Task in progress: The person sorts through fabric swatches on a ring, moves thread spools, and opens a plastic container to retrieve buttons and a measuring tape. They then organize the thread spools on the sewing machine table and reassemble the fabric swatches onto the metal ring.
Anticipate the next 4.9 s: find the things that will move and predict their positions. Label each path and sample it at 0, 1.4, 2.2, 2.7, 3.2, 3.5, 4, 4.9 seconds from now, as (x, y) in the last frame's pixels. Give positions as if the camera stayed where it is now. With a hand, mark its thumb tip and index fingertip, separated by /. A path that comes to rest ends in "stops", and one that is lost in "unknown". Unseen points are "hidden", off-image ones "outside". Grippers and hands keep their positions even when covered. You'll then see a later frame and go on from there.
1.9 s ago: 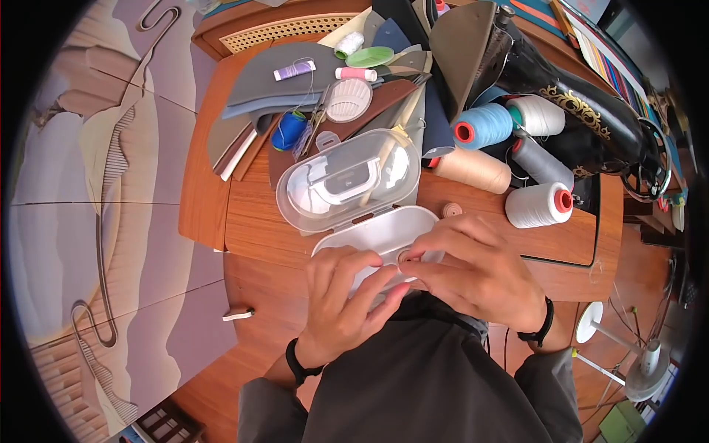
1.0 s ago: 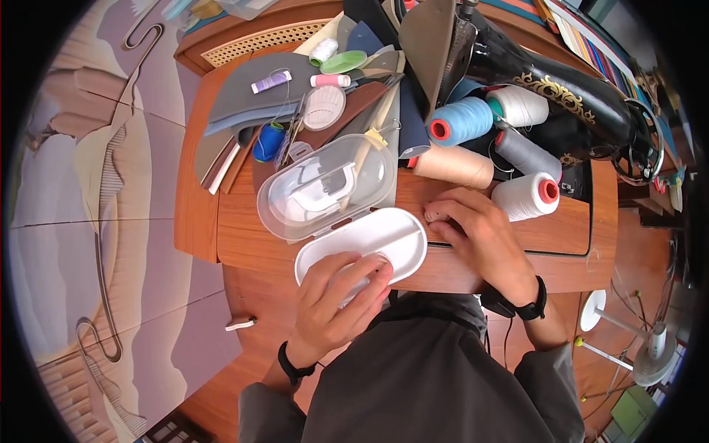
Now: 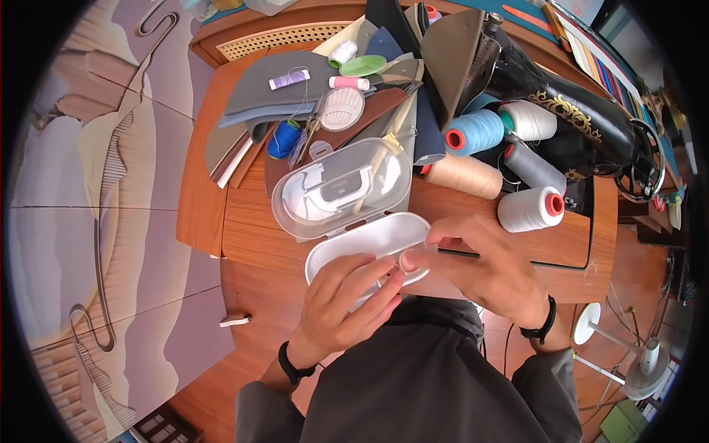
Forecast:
clear oval plastic box with white handle: (357, 228) (400, 230) (420, 221) (419, 221) (429, 218) (429, 216) (428, 218) (434, 218)
small metal thread snips: (310, 126) (310, 126) (313, 122) (298, 97) (435, 228) (428, 233) (422, 235) (422, 235)
yellow binder clip: (392, 145) (392, 145) (392, 145) (392, 145) (392, 145) (392, 145) (392, 145) (406, 276)
left hand: (390, 296)/(397, 276) (356, 270)/(355, 252) (300, 147)/(296, 135) (298, 135)/(293, 121) (401, 257)/(421, 226) (402, 255)/(419, 232) (372, 147)/(389, 122) (375, 274)/(411, 260)
right hand: (437, 275)/(424, 256) (458, 285)/(456, 259) (473, 235)/(477, 198) (476, 211)/(475, 172) (472, 257)/(484, 213) (456, 260)/(457, 218) (445, 287)/(450, 231) (448, 283)/(460, 218)

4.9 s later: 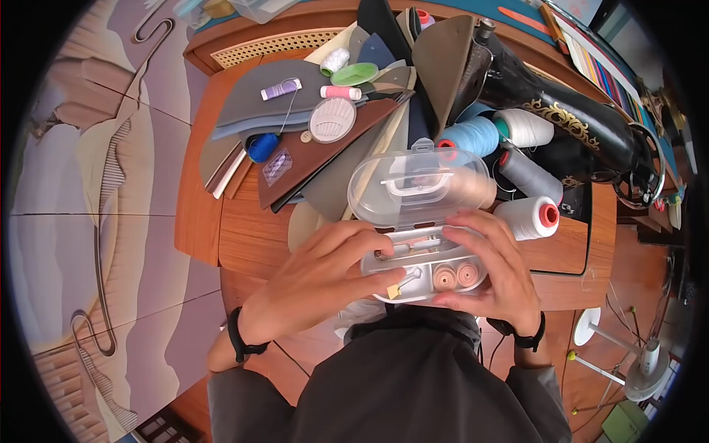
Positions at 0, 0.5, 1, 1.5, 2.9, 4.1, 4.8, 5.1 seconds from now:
yellow binder clip: (397, 289) (398, 284) (399, 283) (399, 283) (399, 284) (447, 276) (450, 266) (449, 264)
small clear case of purple pins: (277, 166) (277, 166) (277, 166) (277, 166) (359, 278) (412, 283) (406, 281) (405, 280)
left hand: (365, 287)/(400, 274) (384, 297)/(394, 271) (391, 312)/(367, 238) (375, 280)/(369, 242) (373, 279)/(370, 261) (390, 290)/(397, 273) (391, 304)/(404, 278) (381, 306)/(396, 285)
right hand: (438, 296)/(450, 232) (436, 297)/(449, 232) (434, 311)/(457, 248) (439, 312)/(473, 229) (436, 297)/(420, 282) (441, 275)/(453, 271) (442, 267)/(453, 260) (446, 266)/(457, 254)

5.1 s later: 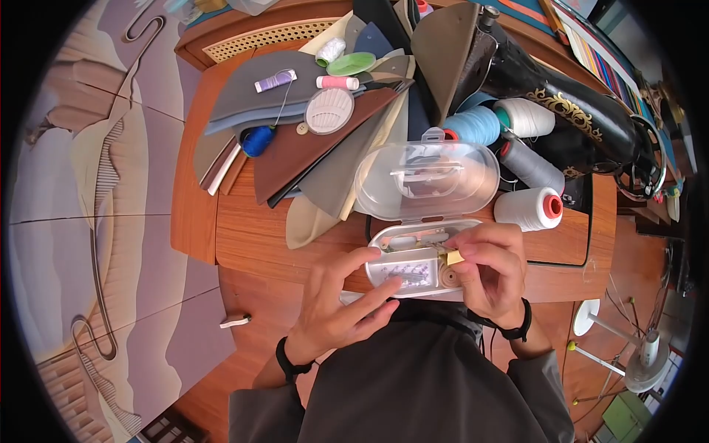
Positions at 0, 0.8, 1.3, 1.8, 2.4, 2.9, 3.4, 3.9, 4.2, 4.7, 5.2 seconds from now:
clear oval plastic box with white handle: (428, 225) (427, 224) (427, 223) (428, 221) (430, 224) (428, 223) (433, 231) (438, 248) stops
yellow binder clip: (453, 257) (441, 258) (438, 253) (416, 282) stops
left hand: (383, 301)/(399, 280) (394, 301)/(402, 277) (393, 290)/(393, 260) (391, 290)/(402, 274) (400, 298)/(410, 274) (384, 271)/(358, 218) (401, 278)/(347, 204) (403, 324)/(349, 233) (410, 300)/(367, 231) (407, 301)/(376, 229) (415, 289)/(395, 236)
right hand: (451, 260)/(462, 247) (443, 264)/(449, 248) (437, 264)/(446, 239) (428, 286)/(429, 264) (465, 291)/(465, 276) (452, 274)/(479, 216) (445, 297)/(487, 217) (446, 302)/(520, 221) (452, 311)/(502, 247) (460, 291)/(491, 259) (457, 294)/(481, 251)

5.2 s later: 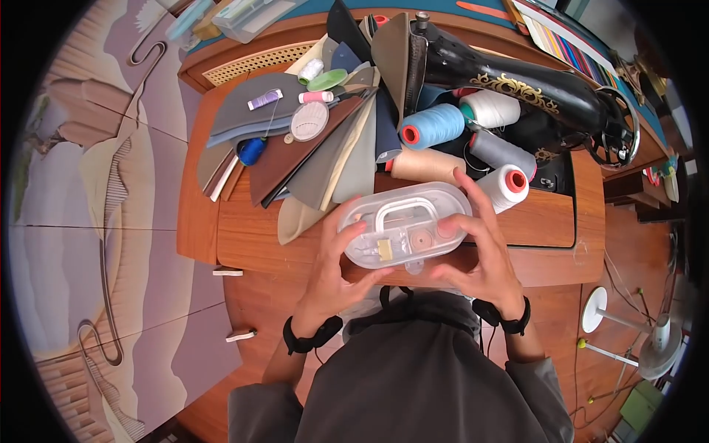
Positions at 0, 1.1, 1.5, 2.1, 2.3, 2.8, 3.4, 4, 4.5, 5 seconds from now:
clear oval plastic box with white handle: (405, 228) (401, 238) (401, 237) (343, 251) (272, 146) outside outside stops
rectangular clear plastic box with label: (250, 17) (250, 17) (250, 17) (250, 17) (250, 17) (250, 17) (250, 17) outside (254, 1) outside
left hand: (392, 272)/(363, 218) (388, 284)/(357, 237) (390, 280)/(352, 226) (330, 307)/(260, 234) (230, 198)/(173, 141) outside outside (249, 17)/(223, 6) (258, 18)/(217, 14) (232, 8)/(193, 12)
right hand: (427, 269)/(443, 225) (407, 287)/(435, 203) (405, 274)/(436, 219) (408, 297)/(451, 231) (427, 277)/(428, 241) (425, 274)/(420, 249) (422, 273)/(416, 248) (418, 269)/(412, 245) (419, 265)/(412, 241) (420, 264)/(412, 239)

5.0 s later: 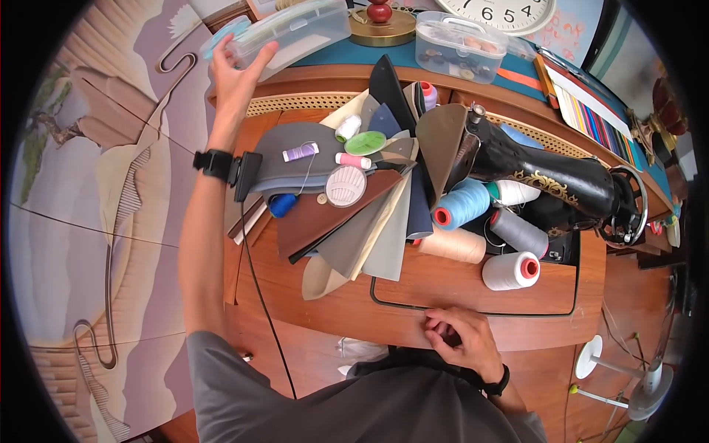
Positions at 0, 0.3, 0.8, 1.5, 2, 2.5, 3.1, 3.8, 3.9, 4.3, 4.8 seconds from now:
rectangular clear plastic box with label: (290, 33) (258, 83) (382, 299) (405, 319) (411, 314) (411, 314) (430, 328) (428, 289) stops
small dark blue thread spool: (281, 204) (281, 204) (281, 204) (281, 204) (281, 204) (281, 204) (281, 204) (289, 203) (289, 202) (275, 238) (394, 337)
small purple thread spool: (300, 152) (300, 152) (300, 152) (300, 152) (300, 152) (300, 152) (300, 152) (300, 152) (300, 152) (300, 152) (333, 216)
left hand: (277, 47)/(234, 39) (215, 123)/(171, 95) (384, 367)/(288, 338) (402, 363)/(342, 335) (401, 359)/(349, 326) (403, 354)/(353, 324) (396, 371)/(374, 327) (289, 224)/(283, 203) (297, 220)/(285, 198) (283, 249)/(274, 225) (404, 357)/(413, 330)
right hand: (433, 332)/(430, 312) (434, 336)/(432, 315) (417, 361)/(418, 323) (432, 357)/(426, 350) (434, 351)/(424, 349) (433, 353)/(423, 351) (458, 369)/(451, 328) (450, 317)/(447, 298) (454, 319)/(450, 301) (458, 313)/(450, 297) (464, 308)/(454, 290)

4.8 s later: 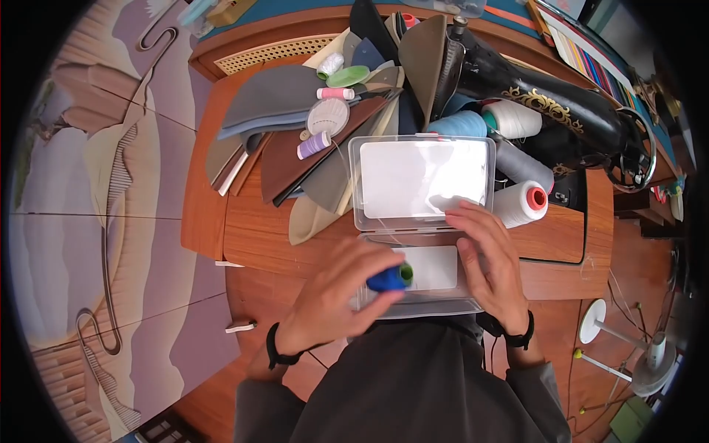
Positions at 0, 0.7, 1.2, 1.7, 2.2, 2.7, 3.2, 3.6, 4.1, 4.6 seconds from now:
small dark blue thread spool: (389, 277) (302, 163) (318, 255) (390, 270) (383, 275) (383, 275) (383, 275) (383, 275) (383, 275) hidden
small purple thread spool: (314, 144) (321, 150) (362, 236) (421, 268) stops
round white needle case: (328, 117) (328, 117) (328, 117) (328, 117) (328, 117) (309, 124) (313, 59) hidden hidden hidden
green oval plastic piece: (348, 76) (348, 76) (348, 76) (348, 76) (348, 76) (348, 76) (348, 76) (355, 72) (326, 61) (422, 259)
left hand: (400, 299)/(408, 263) (319, 161)/(310, 142) (355, 247)/(360, 210) (406, 289)/(420, 260) (334, 136)/(320, 100) (325, 136)/(316, 96) (327, 56)/(328, 39) (358, 78)/(352, 66) (321, 62)/(326, 44) (394, 263)/(417, 246)
right hand: (467, 242)/(454, 220) (456, 246)/(451, 217) (466, 240)/(456, 214) (471, 237)/(460, 211) (468, 239)/(458, 212) (465, 241)/(458, 212) (460, 247)/(458, 212) (460, 247)/(460, 211) (460, 245)/(458, 213) (470, 234)/(465, 204)

